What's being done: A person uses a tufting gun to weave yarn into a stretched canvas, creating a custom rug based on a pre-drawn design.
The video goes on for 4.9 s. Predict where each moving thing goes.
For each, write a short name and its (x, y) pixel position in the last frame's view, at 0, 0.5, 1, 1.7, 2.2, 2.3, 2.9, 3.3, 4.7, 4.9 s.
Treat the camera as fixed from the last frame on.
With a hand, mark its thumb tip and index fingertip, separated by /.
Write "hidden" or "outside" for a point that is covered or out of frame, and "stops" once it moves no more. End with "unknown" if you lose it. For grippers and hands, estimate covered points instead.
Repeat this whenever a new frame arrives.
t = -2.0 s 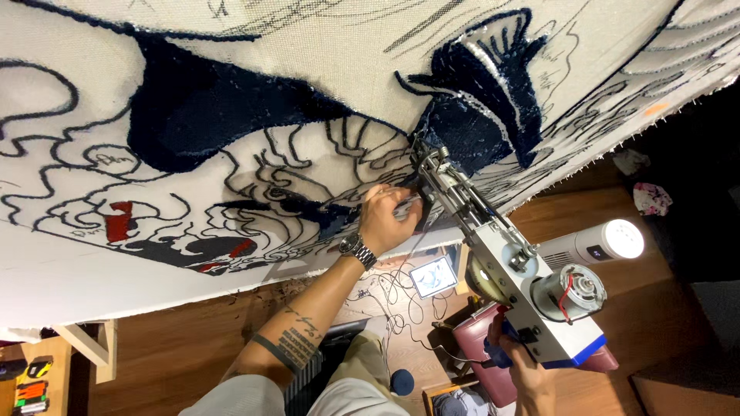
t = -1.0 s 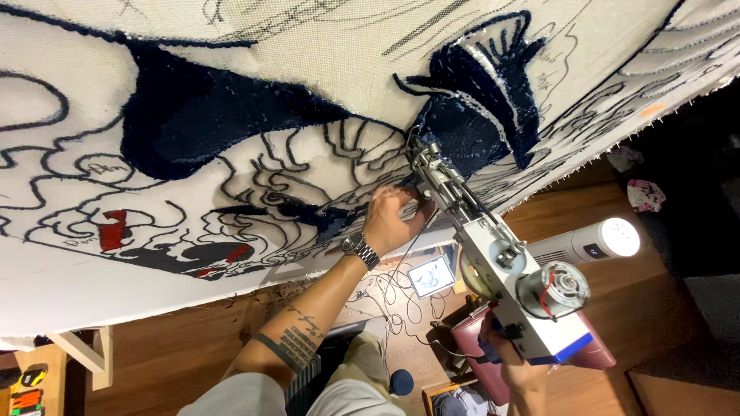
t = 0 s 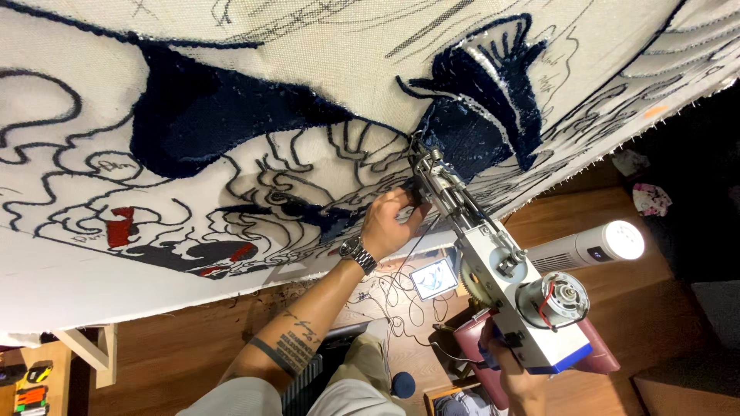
white and blue tufting gun: (501, 265) (499, 264) (480, 239) (483, 233) (481, 234) (482, 235) (472, 242) (474, 270) (465, 250) (465, 245)
left hand: (426, 207)/(420, 204) (425, 207)/(420, 203) (419, 198)/(410, 191) (405, 186)/(391, 206) (406, 185)/(388, 210) (406, 186)/(388, 210) (399, 186)/(385, 209) (407, 207)/(394, 223) (400, 185)/(383, 204) (396, 180)/(379, 199)
right hand: (491, 345)/(490, 340) (487, 342)/(483, 337) (469, 313)/(476, 308) (453, 302)/(464, 296) (465, 304)/(467, 305) (464, 298)/(470, 291) (461, 304)/(466, 302) (461, 331)/(480, 341) (451, 309)/(455, 303) (450, 306)/(446, 311)

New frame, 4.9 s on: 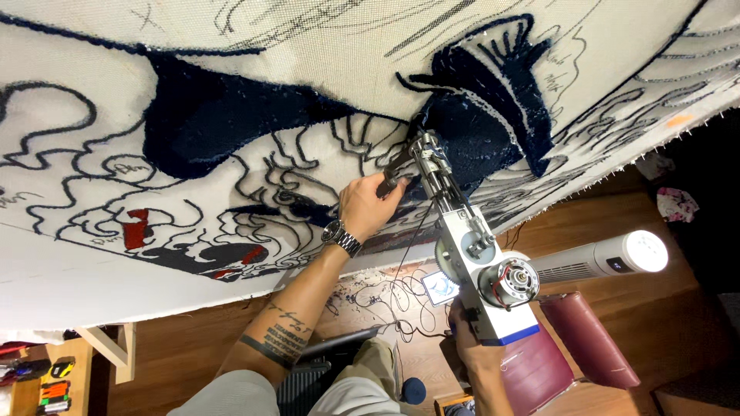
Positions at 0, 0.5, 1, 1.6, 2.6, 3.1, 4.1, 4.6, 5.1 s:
white and blue tufting gun: (473, 246) (476, 236) (479, 236) (483, 226) (506, 224) (556, 265) (526, 279) (510, 266) (513, 273)
left hand: (403, 180)/(386, 199) (405, 173)/(378, 193) (410, 166)/(383, 188) (411, 162)/(389, 179) (424, 151)/(405, 171) (491, 220)/(484, 230) (467, 247)/(462, 244) (461, 240)/(456, 240) (465, 243)/(456, 245)
right hand: (458, 308)/(454, 313) (460, 296)/(458, 298) (463, 298)/(469, 290) (468, 296)/(463, 292) (491, 294)/(491, 283) (526, 331)/(537, 325) (507, 353)/(515, 336) (502, 344)/(509, 343) (501, 344)/(509, 339)

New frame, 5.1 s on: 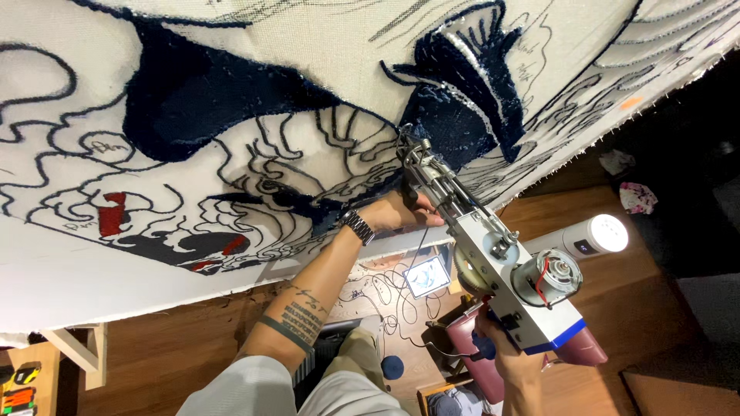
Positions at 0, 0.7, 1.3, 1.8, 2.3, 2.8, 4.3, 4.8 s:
white and blue tufting gun: (490, 248) (479, 235) (463, 218) (467, 215) (470, 215) (479, 206) (529, 266) (511, 267)
left hand: (445, 222)/(437, 225) (437, 212)/(428, 215) (425, 187)/(416, 189) (424, 178)/(416, 169) (419, 154)/(415, 157) (436, 161)/(431, 155) (464, 224)/(463, 220) (445, 239)/(445, 234)
right hand: (479, 315)/(487, 310) (469, 304)/(473, 297) (452, 283)/(456, 275) (457, 282)/(454, 269) (461, 283)/(458, 271) (466, 279)/(464, 268) (528, 339)/(513, 316) (501, 347)/(504, 324)

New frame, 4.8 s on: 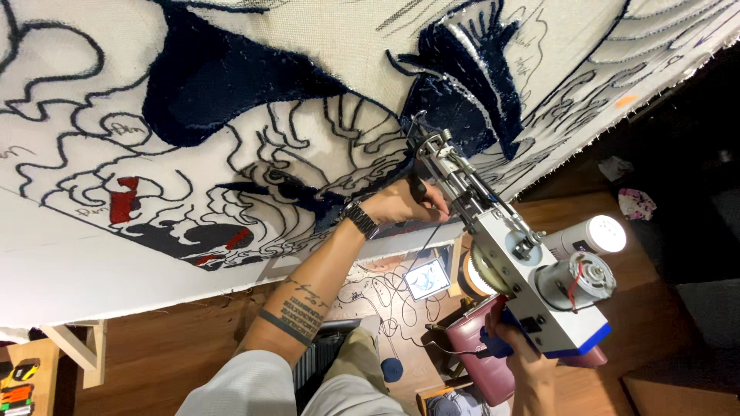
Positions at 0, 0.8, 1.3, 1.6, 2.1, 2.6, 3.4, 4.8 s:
white and blue tufting gun: (510, 246) (488, 225) (475, 213) (467, 204) (467, 204) (474, 198) (486, 186) (527, 249)
left hand: (447, 219)/(447, 216) (436, 209)/(433, 205) (436, 193)/(419, 195) (432, 177)/(427, 179) (423, 168)/(411, 158) (432, 166)/(427, 162) (444, 145)/(438, 147) (464, 207)/(449, 218)
right hand: (500, 324)/(503, 302) (477, 298)/(482, 277) (469, 284)/(471, 272) (464, 276)/(464, 259) (458, 272)/(457, 263) (463, 267)/(462, 251) (471, 256)/(470, 241) (509, 328)/(513, 300)

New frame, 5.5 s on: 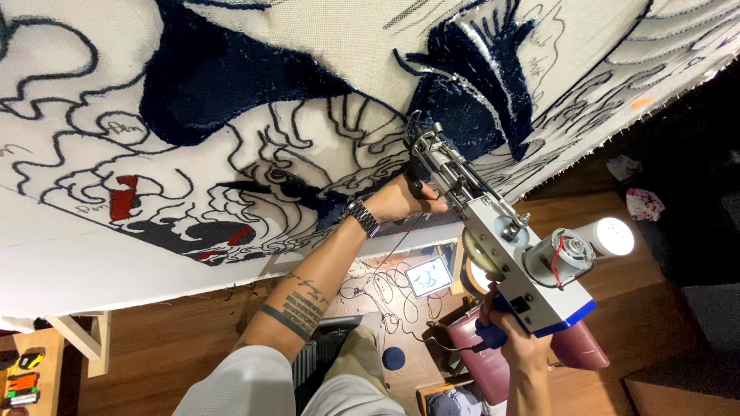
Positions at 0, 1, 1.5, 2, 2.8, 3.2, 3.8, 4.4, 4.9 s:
white and blue tufting gun: (503, 239) (482, 209) (468, 206) (476, 205) (488, 194) (496, 191) (516, 201) (563, 262) (518, 252)
left hand: (448, 208)/(425, 217) (441, 183)/(425, 189) (430, 173)/(421, 177) (436, 171)/(433, 166) (443, 155)/(424, 160) (447, 151)/(441, 147) (452, 162)/(456, 157) (489, 205)/(487, 209) (450, 224)/(452, 220)
right hand: (494, 314)/(493, 287) (473, 281)/(474, 252) (461, 277)/(475, 252) (465, 273)/(470, 256) (468, 269)/(468, 272) (473, 264)/(474, 258) (499, 283)/(502, 256) (537, 343)/(533, 308) (513, 337)/(515, 308)

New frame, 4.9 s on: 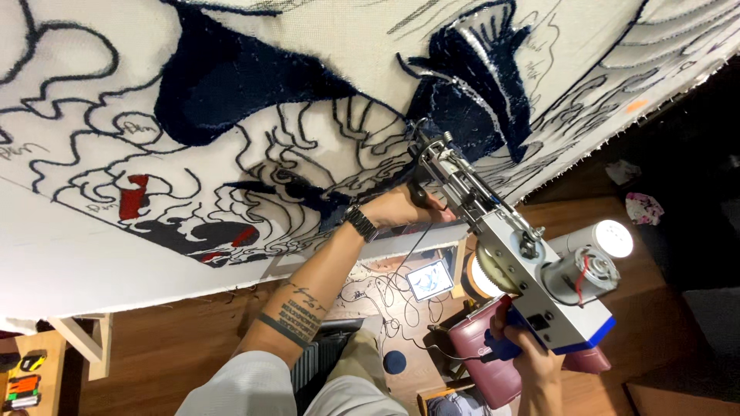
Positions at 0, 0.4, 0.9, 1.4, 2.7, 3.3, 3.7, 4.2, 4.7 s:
white and blue tufting gun: (515, 247) (503, 235) (494, 221) (476, 200) (489, 189) (498, 179) (516, 197) (562, 253) (562, 267)
left hand: (448, 221)/(451, 217) (441, 214)/(433, 213) (439, 202)/(441, 197) (434, 173)/(414, 175) (435, 159)/(439, 153) (450, 140)/(453, 140) (456, 161)/(453, 160) (490, 193)/(488, 191) (481, 210)/(485, 206)
right hand: (510, 330)/(512, 302) (501, 311)/(498, 288) (489, 295)/(487, 273) (466, 272)/(471, 258) (468, 262)/(470, 258) (477, 257)/(481, 258) (500, 272)/(503, 251) (538, 334)/(537, 306) (546, 349)/(539, 317)

